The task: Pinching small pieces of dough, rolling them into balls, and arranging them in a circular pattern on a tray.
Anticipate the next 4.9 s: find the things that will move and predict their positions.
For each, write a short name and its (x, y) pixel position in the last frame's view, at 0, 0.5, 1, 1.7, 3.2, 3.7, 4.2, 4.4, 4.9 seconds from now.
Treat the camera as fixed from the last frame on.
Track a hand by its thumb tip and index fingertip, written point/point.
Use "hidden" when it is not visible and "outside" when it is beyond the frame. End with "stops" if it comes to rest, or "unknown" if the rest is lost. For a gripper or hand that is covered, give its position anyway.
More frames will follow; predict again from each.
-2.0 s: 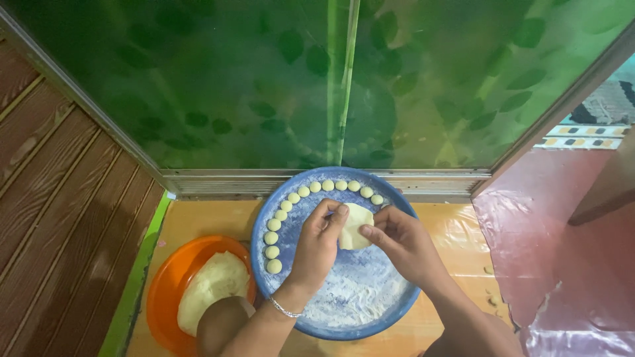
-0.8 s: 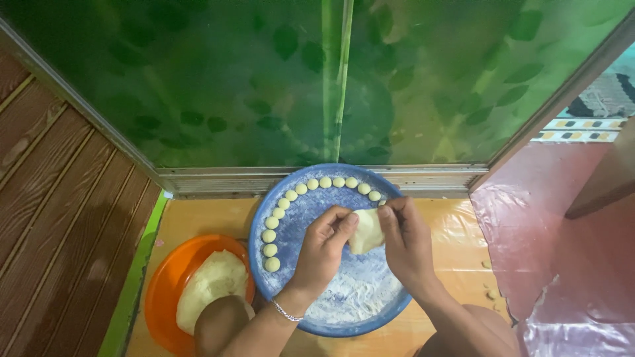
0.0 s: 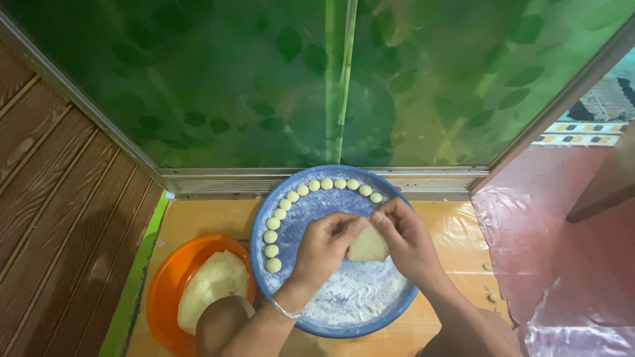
flat piece of pale dough: (368, 245) (369, 241) (359, 246) (355, 244) (360, 258) (364, 247) (363, 247) (368, 244) (355, 258)
left hand: (363, 220)/(364, 228) (351, 216)/(353, 229) (353, 216)/(358, 221) (355, 219)/(359, 232) (364, 242)/(364, 227) (356, 228)/(359, 232) (353, 225)/(359, 231) (356, 225)/(359, 227) (365, 234)/(370, 235)
right hand: (378, 212)/(376, 219) (387, 211)/(386, 224) (369, 221)/(364, 235) (395, 213)/(355, 220) (369, 219)/(364, 245) (369, 223)/(369, 231) (375, 221)/(368, 232) (378, 219)/(374, 222) (369, 226)/(353, 234)

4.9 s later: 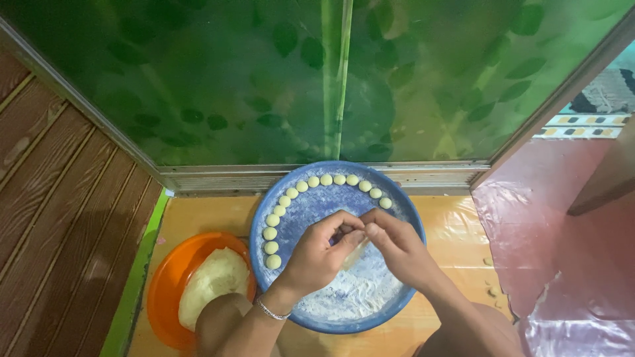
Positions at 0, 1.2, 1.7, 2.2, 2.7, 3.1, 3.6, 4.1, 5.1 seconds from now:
flat piece of pale dough: (354, 254) (366, 236) (354, 230) (362, 257) (372, 234) (355, 248) (363, 235) (342, 232) (354, 253)
left hand: (363, 230)/(369, 231) (362, 231)/(359, 203) (347, 217)/(350, 213) (362, 235)/(367, 233) (354, 225)/(361, 223) (358, 226)/(361, 224) (351, 226)/(353, 213) (330, 207)/(335, 213) (359, 229)/(359, 223)
right hand: (368, 222)/(352, 230) (380, 212)/(375, 215) (365, 224)/(364, 215) (358, 233)/(351, 231) (378, 215)/(373, 215) (375, 209)/(344, 220) (380, 211)/(373, 218) (369, 214)/(357, 207) (368, 220)/(351, 222)

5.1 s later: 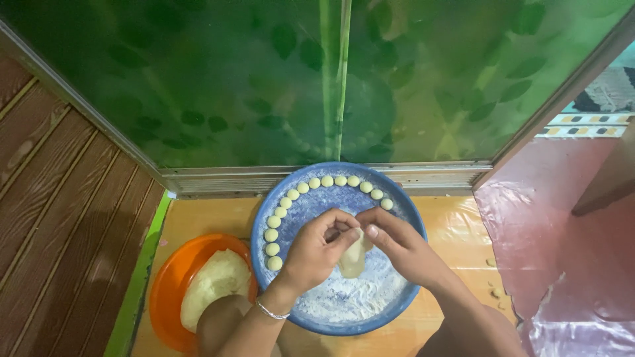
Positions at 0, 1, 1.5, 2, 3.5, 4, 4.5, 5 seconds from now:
flat piece of pale dough: (353, 255) (359, 235) (344, 240) (359, 241) (353, 238) (368, 246) (368, 237) (366, 240)
left hand: (359, 231)/(358, 225) (351, 221)/(348, 207) (346, 218)/(352, 222) (353, 221)/(356, 228) (357, 225)/(360, 223) (370, 234)/(371, 223) (354, 221)/(358, 230) (355, 220)/(360, 227)
right hand: (367, 222)/(350, 224) (371, 222)/(367, 222) (379, 210)/(359, 215) (381, 214)/(372, 225) (370, 222)/(359, 234) (379, 213)/(371, 221) (384, 214)/(381, 226) (387, 209)/(383, 227)

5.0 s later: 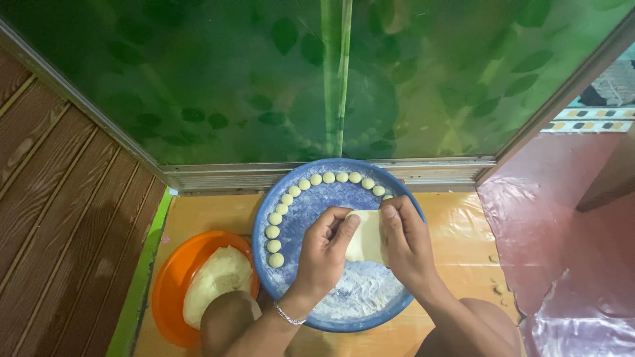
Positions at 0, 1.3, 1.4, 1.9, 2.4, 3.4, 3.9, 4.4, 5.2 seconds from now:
flat piece of pale dough: (367, 237) (343, 251) (343, 249) (351, 251) (365, 228) (358, 239) (366, 234) (347, 247) (349, 251)
left hand: (356, 217)/(361, 224) (351, 218)/(353, 250) (351, 217)/(354, 250) (359, 218)/(354, 238) (359, 225)/(364, 222) (354, 214)/(359, 221) (349, 211)/(354, 214) (358, 220)/(362, 229) (361, 229)/(364, 235)
right hand: (389, 206)/(385, 224) (357, 228)/(347, 222) (350, 240)/(346, 222) (359, 236)/(363, 232) (377, 217)/(380, 216) (373, 216)/(367, 220) (384, 211)/(379, 213) (378, 213)/(351, 212) (376, 220)/(352, 237)

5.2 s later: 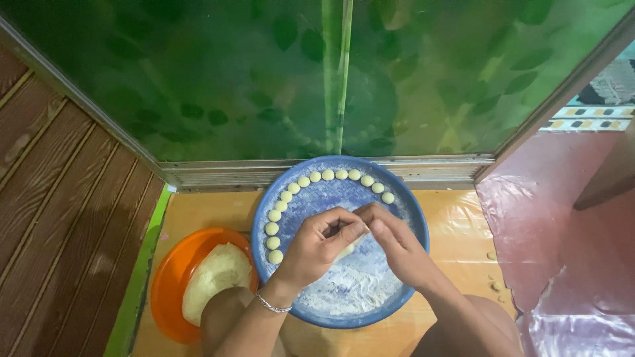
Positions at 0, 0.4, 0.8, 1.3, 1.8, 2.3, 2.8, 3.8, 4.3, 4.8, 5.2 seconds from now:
flat piece of pale dough: (349, 247) (362, 235) (351, 244) (363, 238) (358, 253) (368, 239) (361, 229) (342, 214) (329, 210) (332, 204) (348, 199)
left hand: (361, 225)/(364, 231) (352, 218)/(355, 216) (353, 219)/(358, 220) (352, 211)/(357, 211) (313, 197)/(391, 193) (362, 213)/(376, 213) (356, 210)/(369, 214) (349, 210)/(349, 203) (341, 208)/(340, 198) (341, 206)/(336, 188) (344, 203)/(344, 182)
right hand: (376, 216)/(352, 233) (379, 209)/(372, 214) (365, 221)/(352, 233) (369, 220)/(367, 219) (353, 219)/(352, 225) (367, 205)/(372, 212) (369, 194)/(360, 204) (358, 205)/(358, 195) (349, 222)/(339, 188) (348, 210)/(351, 194) (367, 198)/(366, 186)

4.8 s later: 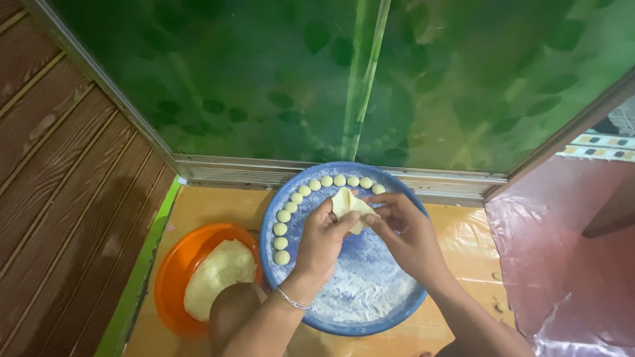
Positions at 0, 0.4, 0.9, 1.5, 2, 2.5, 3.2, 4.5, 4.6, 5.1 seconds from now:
flat piece of pale dough: (350, 209) (368, 206) (393, 239) (376, 237) (363, 230) (366, 228) (367, 226) (362, 219) (363, 220) (368, 222)
left hand: (359, 212)/(355, 194) (364, 209)/(364, 188) (365, 214)/(389, 207) (377, 226)/(382, 222) (359, 223)/(369, 211) (356, 216)/(369, 208) (376, 225)/(370, 214) (367, 222)/(360, 202) (367, 222)/(363, 204) (366, 218)/(362, 209)
right hand: (367, 216)/(370, 201) (387, 207)/(387, 195) (396, 234)/(391, 221) (392, 226)/(386, 209) (377, 229)/(372, 225) (377, 225)/(376, 202) (379, 215)/(380, 209) (373, 221)/(377, 207) stops

